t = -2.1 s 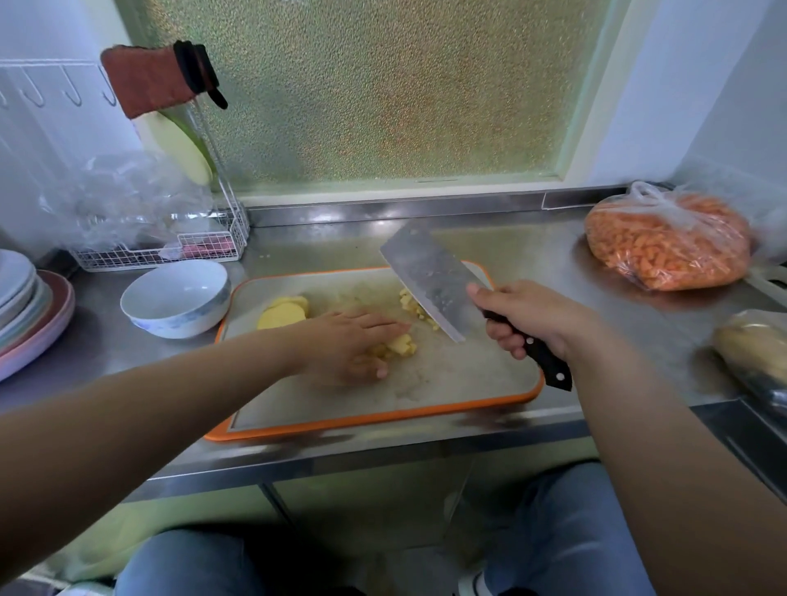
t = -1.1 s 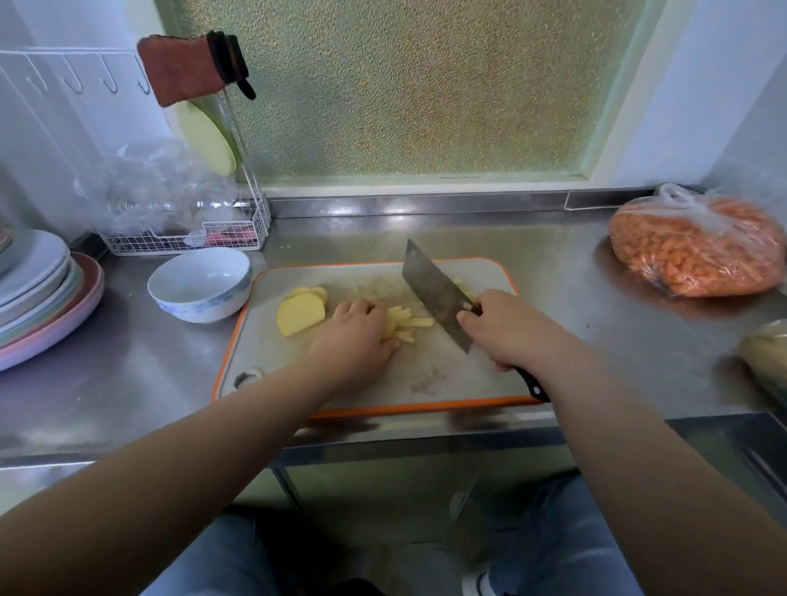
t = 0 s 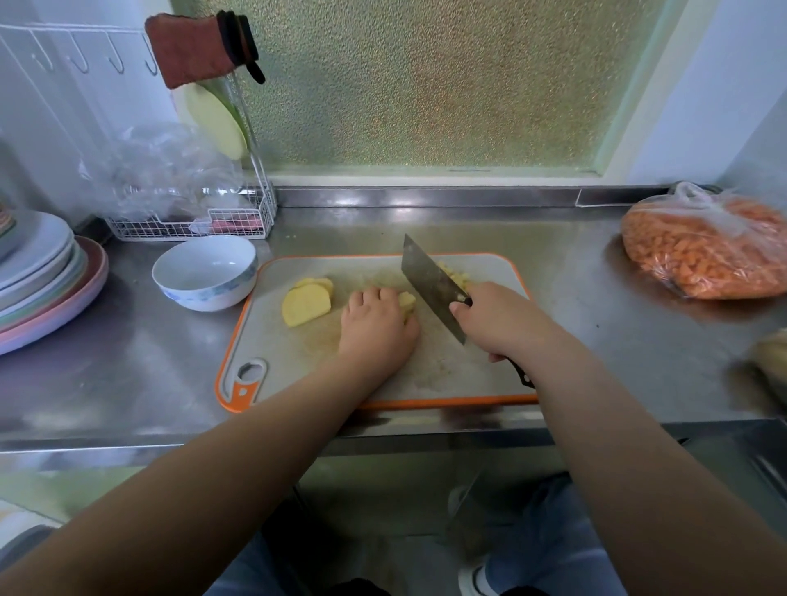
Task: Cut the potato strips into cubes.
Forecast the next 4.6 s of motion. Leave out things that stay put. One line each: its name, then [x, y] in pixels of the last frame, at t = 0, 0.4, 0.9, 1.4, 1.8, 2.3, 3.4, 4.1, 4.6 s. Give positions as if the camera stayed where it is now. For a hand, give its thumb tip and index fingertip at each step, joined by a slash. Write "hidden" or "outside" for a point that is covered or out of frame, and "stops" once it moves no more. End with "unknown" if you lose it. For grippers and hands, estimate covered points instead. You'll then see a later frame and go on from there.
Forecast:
cleaver with black handle: [439, 292] [432, 288] [418, 301] [415, 281] [405, 292] [414, 287] [412, 299] [395, 299] [410, 306]
bunch of potato strips: [403, 304] [388, 319] [388, 322] [396, 322] [403, 323] [397, 326] [397, 328] stops
left hand: [414, 310]/[391, 290] [386, 357]/[390, 284] [392, 348]/[386, 291] [406, 335]/[392, 312] [405, 330]/[389, 324] [408, 337]/[392, 322] [405, 335]/[390, 326] [394, 329]/[389, 326] [397, 329]/[390, 325]
right hand: [453, 299]/[465, 317] [448, 298]/[462, 314] [434, 306]/[443, 322] [437, 306]/[448, 310] [443, 314]/[447, 323] [442, 317]/[446, 322] [441, 327]/[445, 335] [442, 319]/[434, 323] [439, 331]/[444, 342]

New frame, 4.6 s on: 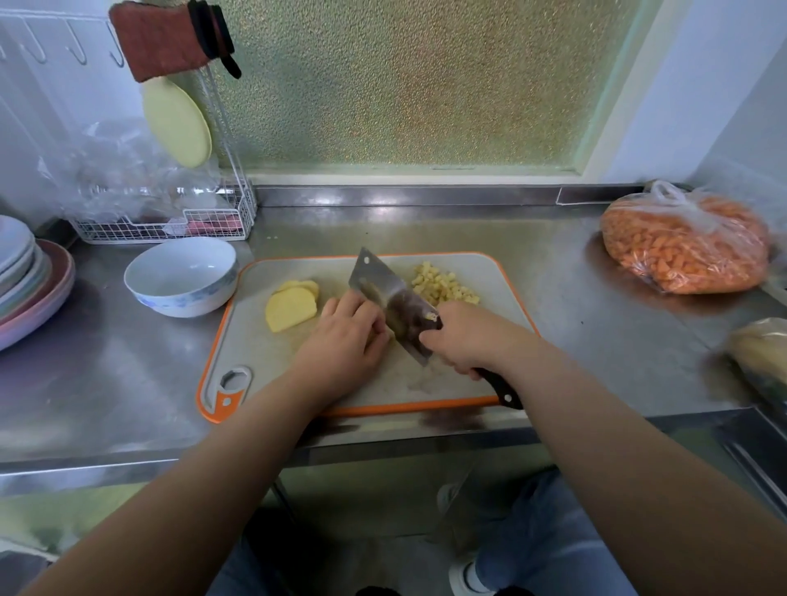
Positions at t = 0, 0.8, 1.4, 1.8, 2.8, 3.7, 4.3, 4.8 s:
cleaver with black handle: [398, 307] [387, 307] [391, 295] [382, 306] [382, 310] [382, 305] [371, 318] [380, 312]
bunch of potato strips: [389, 334] [384, 339] [383, 336] [381, 342] [379, 344] [373, 342] [371, 350] [370, 349]
left hand: [386, 331]/[379, 328] [377, 332]/[376, 329] [376, 330]/[375, 328] [373, 334]/[375, 332] [368, 335]/[368, 336] [363, 326]/[359, 327] [361, 337]/[361, 335] [362, 337]/[359, 337]
right hand: [429, 333]/[433, 343] [436, 325]/[431, 332] [420, 323]/[430, 331] [425, 329]/[420, 331] [419, 332]/[421, 340] [409, 330]/[424, 345] [417, 343]/[415, 348] [410, 338]/[424, 364]

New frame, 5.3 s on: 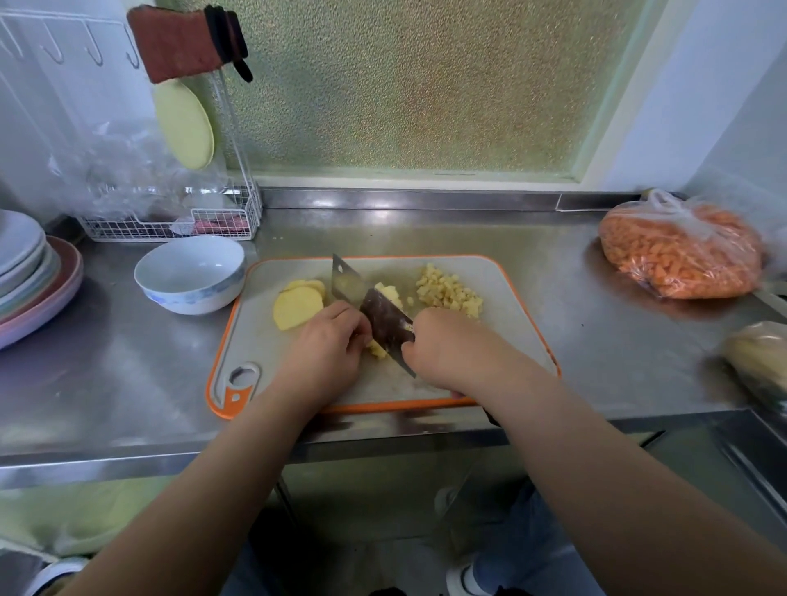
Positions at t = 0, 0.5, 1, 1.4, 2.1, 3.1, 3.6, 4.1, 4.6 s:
cleaver with black handle: [379, 316] [373, 317] [392, 303] [384, 332] [435, 307] [483, 332] [484, 326] [513, 316] [492, 250]
bunch of potato strips: [375, 347] [378, 348] [374, 336] [397, 310] hidden hidden hidden hidden hidden
left hand: [359, 337]/[364, 339] [359, 340]/[365, 341] [353, 320]/[363, 314] [296, 312]/[300, 296] [307, 312]/[312, 293] [483, 378]/[500, 295] [486, 371]/[488, 292] [464, 340]/[451, 279] [427, 297]/[450, 275]
right hand: [418, 339]/[423, 351] [404, 348]/[407, 354] [424, 329]/[433, 345] [421, 355]/[434, 372] [463, 329]/[475, 342] [479, 340]/[502, 303] [498, 346]/[525, 315] [558, 352]/[586, 317] [517, 291]/[551, 282]

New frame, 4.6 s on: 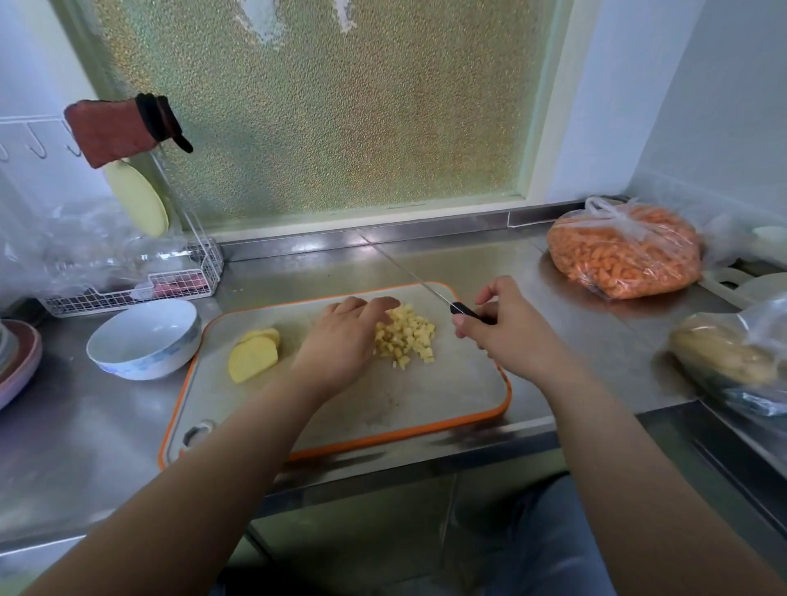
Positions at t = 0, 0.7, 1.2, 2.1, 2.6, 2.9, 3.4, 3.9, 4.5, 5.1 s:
cleaver with black handle: [421, 281] [360, 281] [330, 324] [312, 356] [331, 355] [329, 356] [330, 355] [332, 352] [328, 349] [325, 354]
stack of potato slices: [253, 355] [264, 346] [268, 357] [296, 378] [315, 385] [315, 386] [316, 388] [320, 388] [328, 390] [327, 392]
left hand: [371, 333]/[393, 308] [274, 347]/[254, 312] [269, 363]/[279, 337] [321, 386]/[294, 357] [330, 396]/[320, 372] [334, 392]/[322, 372] [337, 404]/[322, 373] [337, 375]/[325, 373] [331, 374]/[330, 375] [329, 376]/[329, 376]
right hand: [450, 317]/[478, 305] [398, 311]/[407, 297] [354, 338]/[357, 339] [336, 353]/[353, 373] [357, 354]/[373, 375] [361, 366]/[373, 375] [363, 367]/[376, 376] [363, 364]/[375, 372] [361, 357]/[374, 365] [362, 368]/[375, 369]

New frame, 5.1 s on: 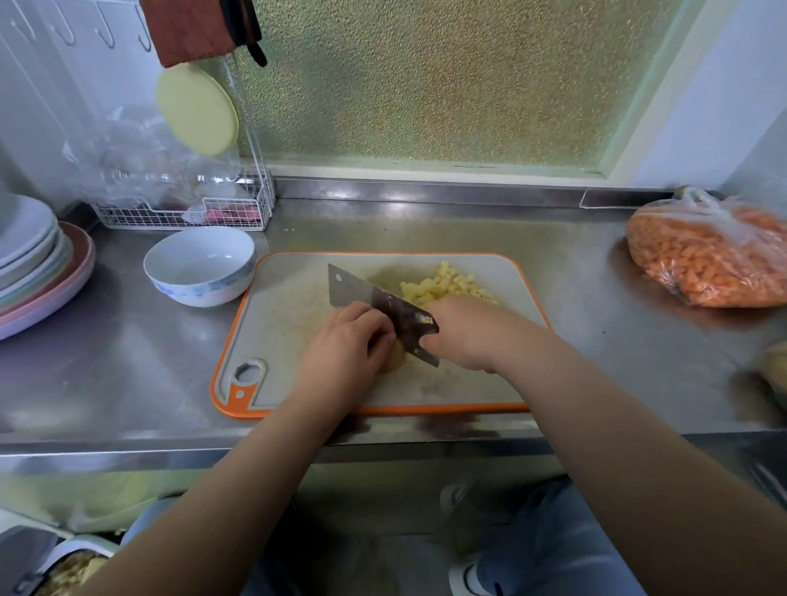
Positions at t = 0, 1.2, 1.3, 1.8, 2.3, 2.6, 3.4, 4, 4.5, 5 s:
cleaver with black handle: [389, 312] [386, 308] [386, 311] [394, 311] [393, 310] [387, 310] [392, 304] [381, 313] [370, 313] [375, 309]
left hand: [388, 335]/[388, 335] [384, 336]/[384, 336] [384, 337]/[384, 337] [380, 341]/[376, 344] [381, 340]/[379, 339] [381, 338]/[381, 338] [369, 342]/[372, 346] stops
right hand: [428, 334]/[438, 337] [424, 320]/[440, 321] [426, 324]/[444, 324] [425, 337]/[449, 343] [426, 333]/[453, 337] [430, 321]/[457, 329] [424, 332]/[451, 344] [423, 324]/[453, 333] [403, 345]/[423, 352] [411, 330]/[435, 336]

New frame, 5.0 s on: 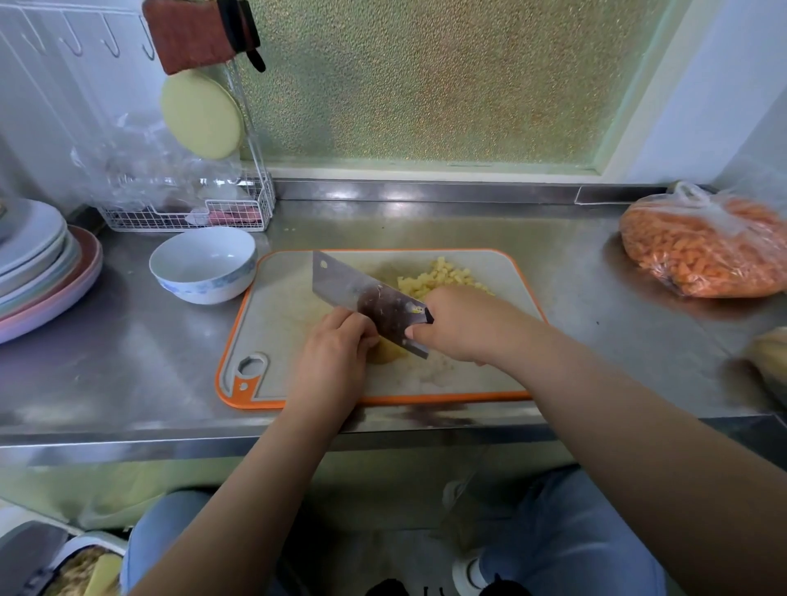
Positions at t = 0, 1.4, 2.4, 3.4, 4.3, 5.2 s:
cleaver with black handle: [373, 302] [364, 308] [364, 307] [360, 311] [360, 316] [358, 324]
left hand: [367, 338]/[369, 342] [360, 345]/[365, 348] [359, 349]/[364, 349] [357, 350]/[364, 349] [354, 355]/[361, 354] [381, 319]/[378, 327]
right hand: [407, 322]/[430, 327] [398, 329]/[422, 333] [396, 336]/[425, 348] [397, 329]/[423, 340] [387, 345]/[405, 342] [394, 339]/[408, 329]

